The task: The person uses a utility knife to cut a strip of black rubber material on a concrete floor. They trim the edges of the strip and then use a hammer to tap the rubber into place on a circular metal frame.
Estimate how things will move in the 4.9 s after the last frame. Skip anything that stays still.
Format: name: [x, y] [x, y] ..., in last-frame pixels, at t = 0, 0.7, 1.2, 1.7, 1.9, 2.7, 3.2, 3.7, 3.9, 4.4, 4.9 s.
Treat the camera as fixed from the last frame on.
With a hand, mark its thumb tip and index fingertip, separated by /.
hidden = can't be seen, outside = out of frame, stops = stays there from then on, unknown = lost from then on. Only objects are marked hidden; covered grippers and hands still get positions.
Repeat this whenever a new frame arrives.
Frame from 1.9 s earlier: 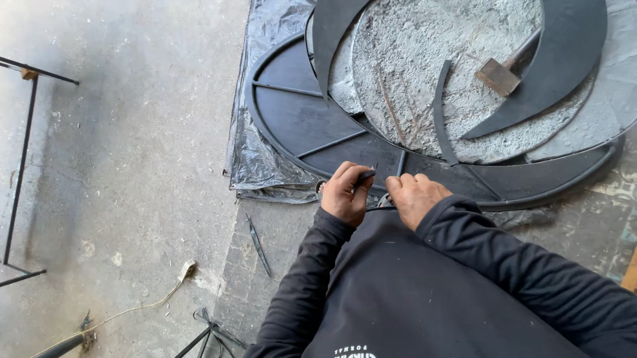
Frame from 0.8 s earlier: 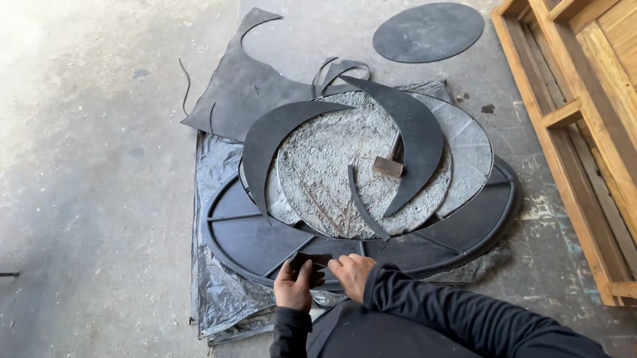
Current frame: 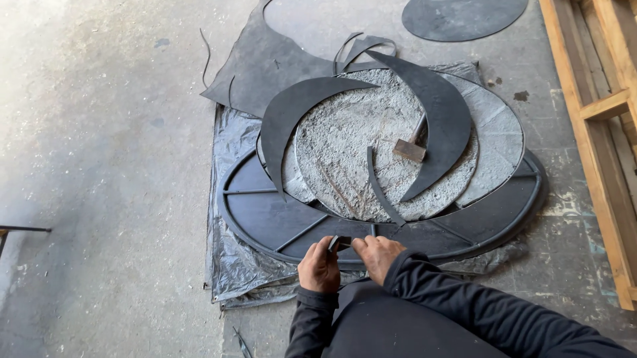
yellow and black utility knife: hidden [400, 231] [388, 241] [378, 242] [375, 246] [370, 243] stops
black rubber strip: [340, 243] [333, 223] [344, 224] [333, 217] [317, 210] [319, 203] [328, 205] [334, 210] [337, 211] [337, 215] [338, 218]
left hand: [331, 253]/[333, 237] [329, 227]/[325, 221] [338, 227]/[336, 225] [338, 225]/[341, 225] [320, 219]/[322, 225] [318, 216]/[323, 217] [332, 219]/[333, 218] [337, 224]/[337, 226] [341, 225]/[339, 228] [341, 228]/[340, 232] [343, 233]/[341, 237]
right hand: [369, 252]/[362, 245] [395, 215]/[385, 221] [372, 234]/[367, 230] [365, 231]/[360, 237] [372, 242]/[364, 250] stops

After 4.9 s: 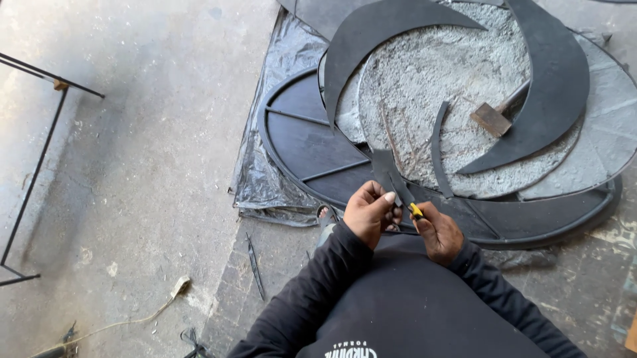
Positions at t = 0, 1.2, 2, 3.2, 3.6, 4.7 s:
yellow and black utility knife: [415, 212] [413, 207] [426, 206] [402, 158] [432, 152] [423, 230]
black rubber strip: [390, 177] [396, 194] [396, 210] [351, 193] [333, 150] [358, 158]
pointed black rubber offcut: hidden hidden hidden [377, 157] [396, 142] [364, 133]
left hand: [392, 194]/[387, 197] [397, 207]/[392, 209] [390, 212]/[388, 228] [348, 188]/[356, 194] [330, 161]/[332, 164] [349, 150]/[350, 148]
right hand: [422, 216]/[410, 217] [413, 218]/[408, 208] [424, 219]/[427, 198] [397, 174]/[402, 164] [420, 165]/[431, 159] [403, 236]/[414, 242]

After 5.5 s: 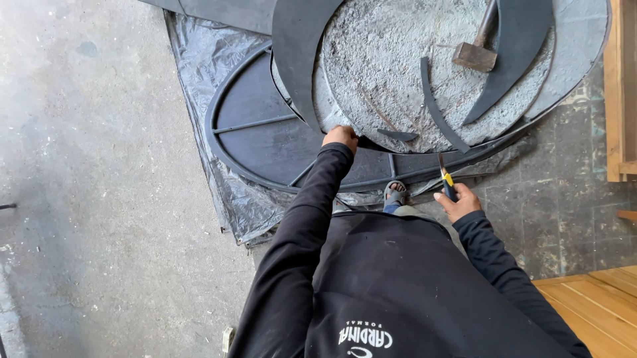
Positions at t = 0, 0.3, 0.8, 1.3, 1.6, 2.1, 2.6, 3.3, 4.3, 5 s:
yellow and black utility knife: [448, 182] [448, 185] [413, 201] [383, 201] [382, 203] [365, 202] [382, 209] [389, 182] [361, 141] [365, 145]
black rubber strip: [364, 143] [367, 144] [372, 154] [372, 174] [371, 175] [352, 199] [363, 209] [363, 185] [348, 152] [350, 151]
left hand: [356, 141]/[355, 138] [357, 143]/[355, 139] [356, 159]/[353, 157] [355, 182]/[352, 179] [353, 185]/[348, 180] [354, 188]/[355, 200] [356, 207]/[355, 214] [367, 205]/[358, 208] [298, 247]/[298, 254] [295, 245]/[295, 251]
right hand: [435, 195]/[444, 192] [440, 194]/[443, 190] [412, 195]/[402, 190] [379, 194]/[371, 174] [380, 198]/[372, 177] [366, 211]/[355, 188] [383, 220]/[379, 185] [368, 189]/[372, 188] [362, 148]/[358, 136] [370, 150]/[358, 141]

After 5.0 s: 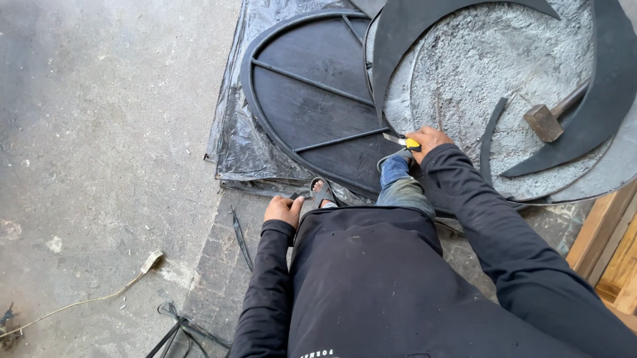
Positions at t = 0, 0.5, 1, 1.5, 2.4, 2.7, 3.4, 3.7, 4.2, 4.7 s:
yellow and black utility knife: [411, 144] [415, 148] [425, 151] [433, 160] [442, 156] [418, 164] [410, 211] [423, 205] [438, 205] [432, 194]
black rubber strip: [400, 141] [403, 140] [409, 145] [412, 150] stops
small square black rubber scrap: [296, 197] [297, 197] [298, 196] [301, 195] [307, 198] [327, 191] [380, 178] [393, 176] [404, 176] [407, 174]
left hand: [302, 200]/[295, 207] [302, 201]/[296, 208] [302, 201]/[295, 208] [300, 198]/[294, 204] [305, 196]/[306, 191] [325, 192]/[325, 185] [375, 183]/[374, 178] [390, 182]/[387, 175] [397, 180]/[396, 176] [406, 180]/[408, 177]
right hand: [414, 151]/[407, 137] [413, 156]/[410, 143] [420, 167]/[413, 145] [430, 176]/[423, 154] [432, 166]/[427, 147] [409, 165]/[410, 152] [396, 197]/[386, 178] [408, 195]/[400, 179] [420, 194]/[411, 179] [415, 184]/[408, 175]

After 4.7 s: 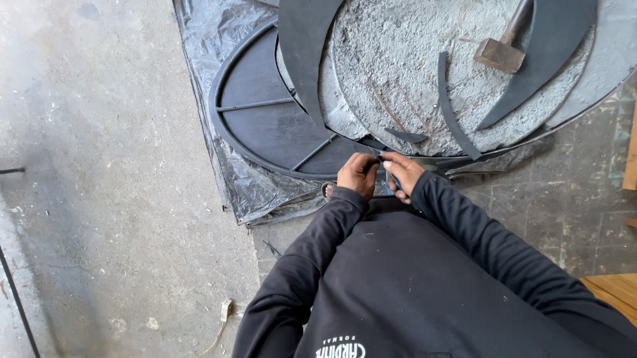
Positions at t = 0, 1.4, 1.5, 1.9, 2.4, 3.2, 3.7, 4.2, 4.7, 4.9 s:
yellow and black utility knife: [395, 180] [407, 126] [409, 114] [426, 100] stops
small square black rubber scrap: [377, 158] [291, 195] [289, 200] [278, 214] [273, 220] [268, 222] [269, 224] [266, 227] [276, 201] [313, 175]
left hand: [378, 165]/[377, 162] [292, 186]/[290, 186] [289, 194]/[287, 194] [286, 205]/[284, 206] [284, 210]/[281, 212] [281, 212]/[278, 214] [281, 213]/[279, 214] [278, 216]/[276, 217] [295, 196]/[288, 189] [330, 175]/[325, 168]
right hand: [390, 164]/[381, 156] [404, 136]/[411, 114] [413, 123]/[413, 99] [390, 151]/[383, 143] [388, 147]/[381, 130] [389, 149]/[383, 131] [388, 148]/[378, 131] [391, 144]/[385, 129] [412, 131]/[412, 112] [414, 132]/[415, 119]

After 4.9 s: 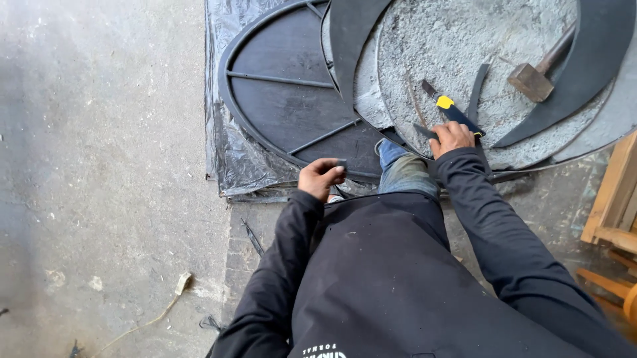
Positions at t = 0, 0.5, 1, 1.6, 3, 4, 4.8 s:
yellow and black utility knife: [454, 111] [454, 111] [454, 111] [454, 111] [454, 116] [439, 144] [401, 139]
pointed black rubber offcut: [425, 131] [462, 123] [449, 138] [432, 149] [392, 129] [393, 133] [398, 132]
small square black rubber scrap: [340, 164] [374, 155] [425, 117] stops
left hand: [342, 169]/[337, 161] [366, 162]/[363, 158] [395, 126]/[381, 111] [402, 170]/[410, 151] [377, 147]/[371, 141] [375, 144]/[373, 143] [375, 158]/[379, 145]
right hand: [430, 143]/[434, 130] [444, 143]/[445, 134] [434, 151]/[432, 147] [413, 154]/[408, 157] [448, 136]/[450, 121] [425, 158]/[432, 148] [394, 152]/[395, 143]

